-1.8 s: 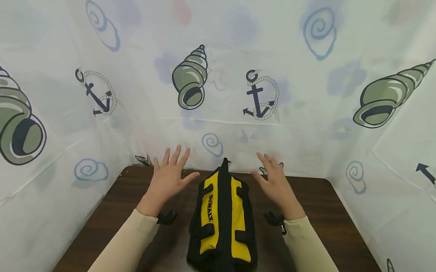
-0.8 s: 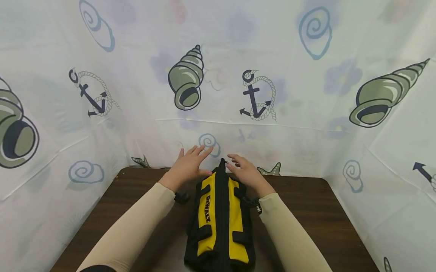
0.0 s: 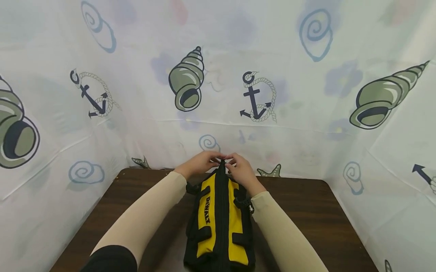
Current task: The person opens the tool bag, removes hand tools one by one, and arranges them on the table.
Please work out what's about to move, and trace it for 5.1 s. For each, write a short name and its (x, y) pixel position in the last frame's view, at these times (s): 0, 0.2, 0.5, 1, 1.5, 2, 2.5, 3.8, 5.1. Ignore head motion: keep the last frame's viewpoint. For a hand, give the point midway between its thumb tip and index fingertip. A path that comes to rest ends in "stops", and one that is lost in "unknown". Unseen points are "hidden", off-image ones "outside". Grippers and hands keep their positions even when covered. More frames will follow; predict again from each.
right hand: (219, 161) (218, 163) (218, 163) (219, 165) (220, 170) (219, 174) (219, 187) (219, 217) outside

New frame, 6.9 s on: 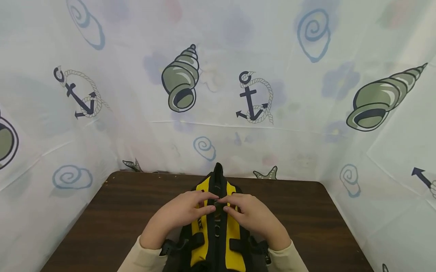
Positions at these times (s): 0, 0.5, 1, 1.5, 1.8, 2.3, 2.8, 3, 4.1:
left hand: (212, 204) (191, 200) (184, 190) (173, 186) (170, 187) (177, 186) (187, 187) (186, 189) (187, 191)
right hand: (216, 205) (234, 203) (251, 195) (261, 192) (262, 191) (257, 193) (252, 192) (250, 191) (200, 178)

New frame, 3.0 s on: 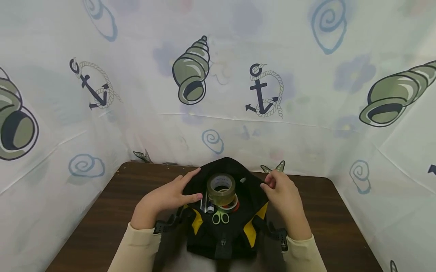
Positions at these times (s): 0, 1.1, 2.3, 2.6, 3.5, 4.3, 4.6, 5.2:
right hand: (258, 184) (209, 171) (208, 179) (209, 183) (213, 186) (210, 188) (211, 188) (213, 183)

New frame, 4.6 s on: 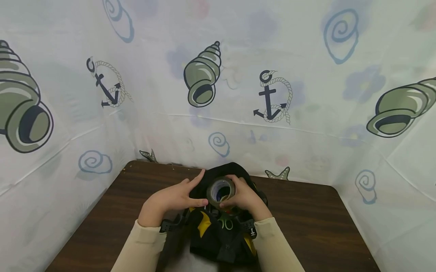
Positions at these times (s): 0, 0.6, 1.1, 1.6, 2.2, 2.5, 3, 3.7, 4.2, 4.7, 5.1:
clear packing tape roll: (221, 193) (223, 195) (229, 195) (245, 195) (277, 180) (288, 178) (289, 184) (283, 191) stops
right hand: (217, 190) (219, 185) (226, 182) (246, 185) (282, 172) (292, 170) (290, 176) (286, 186) stops

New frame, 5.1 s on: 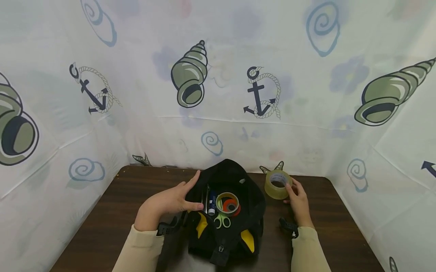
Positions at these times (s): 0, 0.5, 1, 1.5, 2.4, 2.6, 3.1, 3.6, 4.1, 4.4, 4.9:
right hand: (283, 180) (282, 181) (291, 174) (267, 168) (209, 184) (207, 187) (211, 194) (218, 202) (218, 202) (218, 203) (215, 200)

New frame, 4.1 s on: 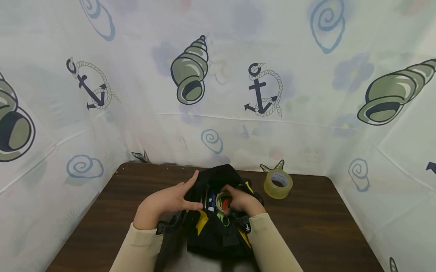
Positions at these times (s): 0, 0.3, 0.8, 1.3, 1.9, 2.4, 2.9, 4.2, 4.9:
white tape roll with yellow core: (226, 202) (227, 202) (225, 198) (222, 197) (222, 191) (235, 184) (246, 183) (317, 200) (309, 198)
right hand: (218, 201) (218, 202) (214, 199) (217, 192) (221, 190) (234, 183) (249, 183) (322, 198) (315, 199)

